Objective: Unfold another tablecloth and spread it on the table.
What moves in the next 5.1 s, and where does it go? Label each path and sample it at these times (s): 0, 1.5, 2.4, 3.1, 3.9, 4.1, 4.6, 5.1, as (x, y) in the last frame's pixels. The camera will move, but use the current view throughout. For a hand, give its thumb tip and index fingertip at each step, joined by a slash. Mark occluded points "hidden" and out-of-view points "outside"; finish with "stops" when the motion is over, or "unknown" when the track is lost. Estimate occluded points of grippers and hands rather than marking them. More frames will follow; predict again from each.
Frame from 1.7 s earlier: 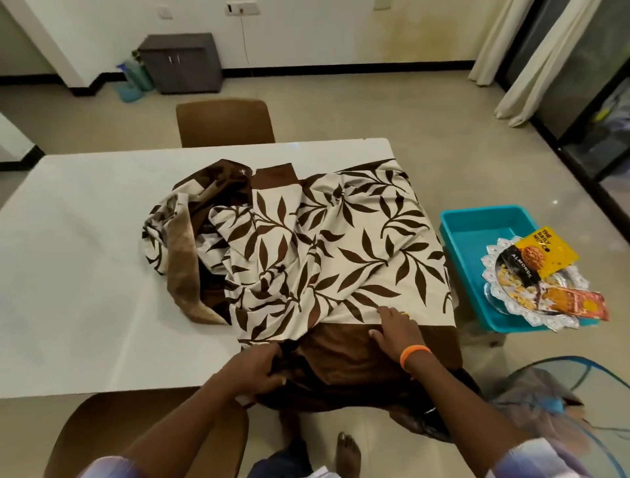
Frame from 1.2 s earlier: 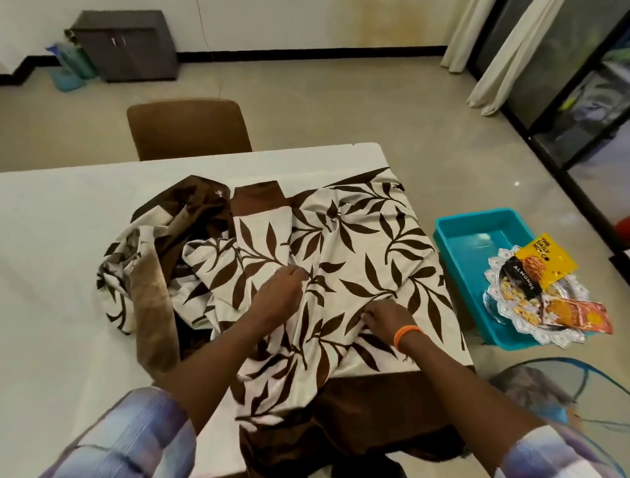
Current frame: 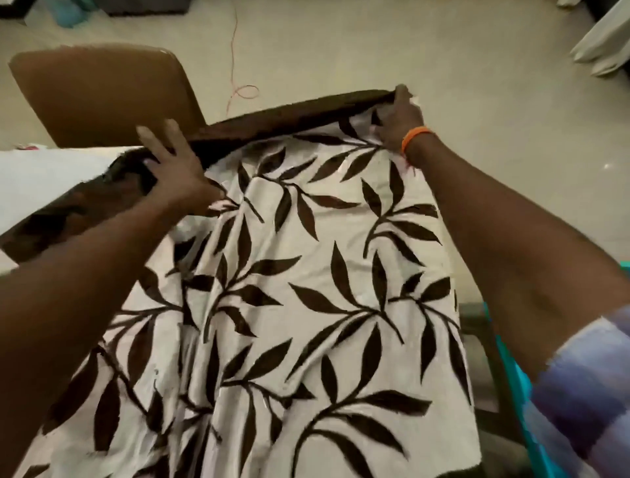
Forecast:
brown and white leaf-patterned tablecloth: (256, 306) outside outside hidden outside outside hidden outside
left hand: (223, 189)/(172, 127) outside outside unknown
right hand: (377, 121)/(394, 93) outside outside unknown

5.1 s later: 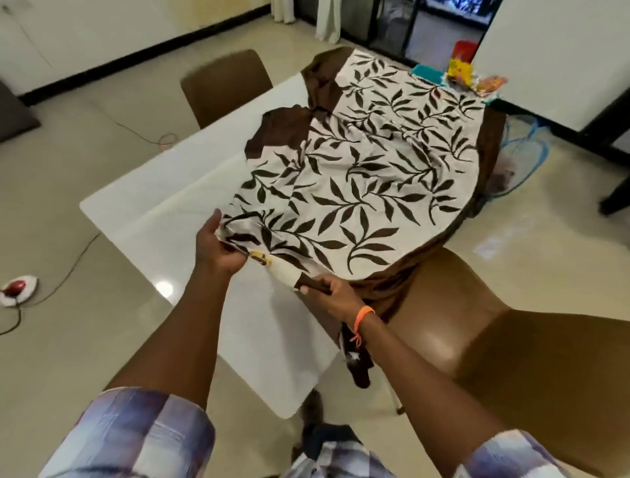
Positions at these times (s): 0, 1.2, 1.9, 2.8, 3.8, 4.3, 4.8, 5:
brown and white leaf-patterned tablecloth: (359, 172) (220, 217) (229, 189) (227, 144) (121, 111) (117, 115) (121, 119) (146, 119)
left hand: (225, 214)/(246, 212) (118, 322)/(129, 325) (122, 217)/(123, 212) (119, 170)/(118, 178) (44, 162)/(53, 167) (30, 193)/(5, 202) (70, 198)/(82, 188) (105, 219)/(127, 201)
right hand: (300, 290)/(306, 291) (210, 451)/(250, 424) (192, 307)/(212, 301) (140, 215)/(166, 213) (86, 215)/(123, 205) (90, 225)/(120, 203) (95, 230)/(113, 226) (144, 251)/(160, 252)

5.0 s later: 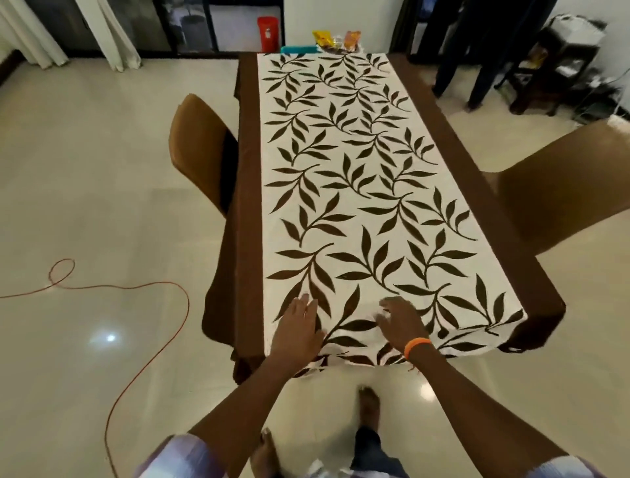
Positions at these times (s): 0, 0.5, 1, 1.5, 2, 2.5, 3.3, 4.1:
brown and white leaf-patterned tablecloth: (359, 182) (390, 178) (394, 190) (396, 196) (415, 191) (479, 188) (280, 211) (280, 211)
left hand: (323, 325)/(314, 295) (370, 331)/(349, 288) (374, 357)/(357, 308) (375, 352)/(359, 314) (440, 332)/(424, 320) (537, 329)/(516, 320) (563, 200)/(567, 204) (577, 100)/(580, 98)
right hand: (376, 316)/(380, 306) (453, 294)/(464, 273) (463, 314)/(474, 287) (467, 335)/(487, 290) (516, 331)/(514, 305) (576, 325)/(558, 294) (602, 186)/(588, 177) (590, 93)/(575, 88)

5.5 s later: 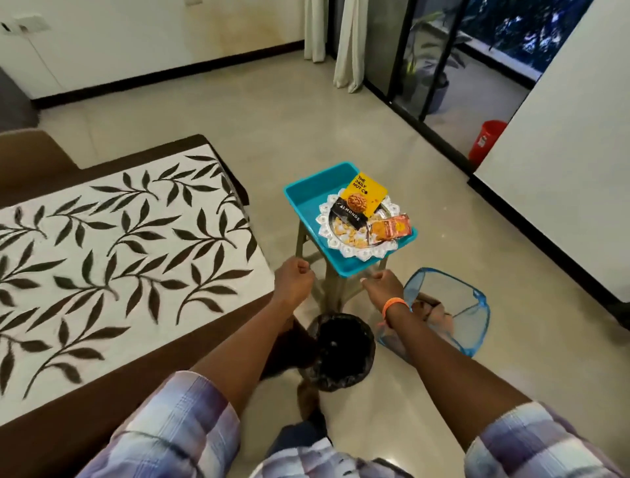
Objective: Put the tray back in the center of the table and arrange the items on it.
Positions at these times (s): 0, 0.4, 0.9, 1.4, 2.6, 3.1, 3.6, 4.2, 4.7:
ornate round silver tray: (358, 225) (359, 224) (360, 234) (332, 197) outside outside outside outside outside
yellow and black almond packet: (358, 200) (359, 199) (355, 208) (321, 168) outside outside outside outside outside
orange snack packet: (389, 229) (391, 226) (390, 236) (370, 186) outside outside outside outside (69, 247)
bunch of loose golden nuts: (348, 235) (353, 217) (357, 225) (336, 191) outside outside outside outside outside
left hand: (311, 271)/(310, 268) (335, 225)/(326, 220) (342, 232)/(327, 232) (321, 213)/(303, 205) outside outside outside outside outside
right hand: (364, 279)/(371, 280) (380, 235)/(397, 242) (385, 245)/(388, 242) (371, 200)/(371, 186) (3, 291)/outside outside outside outside (76, 236)/(94, 231)

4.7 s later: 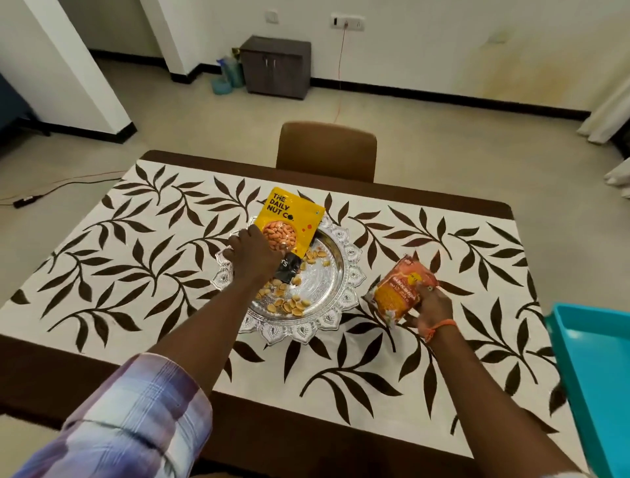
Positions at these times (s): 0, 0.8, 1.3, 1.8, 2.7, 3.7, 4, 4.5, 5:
yellow and black almond packet: (283, 232) (265, 220) (379, 276) (432, 346) (409, 339) stops
orange snack packet: (401, 289) (383, 305) stops
bunch of loose golden nuts: (285, 298) (285, 298) (285, 298) (285, 298) (276, 299) (260, 297) (258, 307) (282, 304) (268, 302)
left hand: (286, 249)/(251, 230) (251, 208)/(251, 210) (334, 254)/(334, 254) (350, 300)/(350, 281) (262, 296)/(239, 272) (240, 293)/(234, 266) (239, 299)/(234, 267) (244, 301)/(250, 281) (244, 297)/(245, 272)
right hand: (413, 283)/(417, 280) (363, 255)/(370, 244) (387, 269)/(390, 259) (432, 356)/(438, 351) (284, 262)/(298, 233) (265, 266)/(279, 247) (251, 300)/(241, 286) (320, 300)/(307, 280) (299, 307)/(265, 274)

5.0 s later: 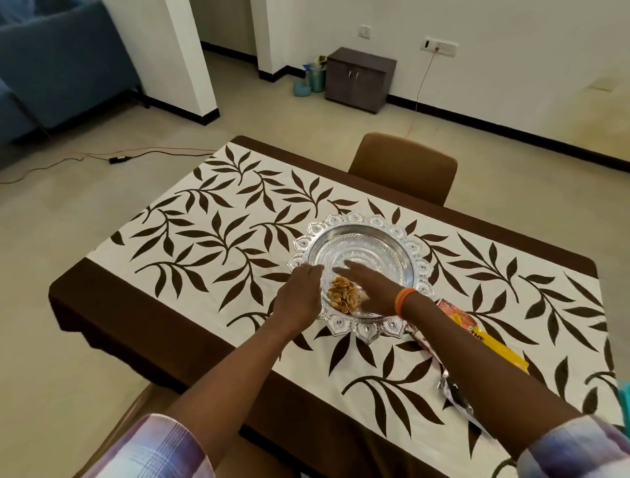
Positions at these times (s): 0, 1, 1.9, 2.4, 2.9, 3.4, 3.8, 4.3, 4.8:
bunch of loose golden nuts: (344, 295) (350, 273) (302, 274) (305, 280) (309, 280) (306, 279) (317, 284) (342, 281) (335, 272)
left hand: (316, 285)/(320, 262) (343, 247)/(370, 245) (298, 257)/(311, 257) (304, 262)/(314, 263) (305, 262)/(319, 265) (303, 263)/(316, 265) (311, 268)/(326, 270) (343, 271)/(358, 262) (330, 258)/(341, 257)
right hand: (362, 308)/(336, 269) (348, 262)/(341, 254) (350, 281)/(347, 280) (355, 305)/(350, 305) (362, 298)/(360, 289) (342, 303)/(331, 291) (356, 288)/(357, 281) (339, 265)/(332, 258) (367, 249)/(356, 242)

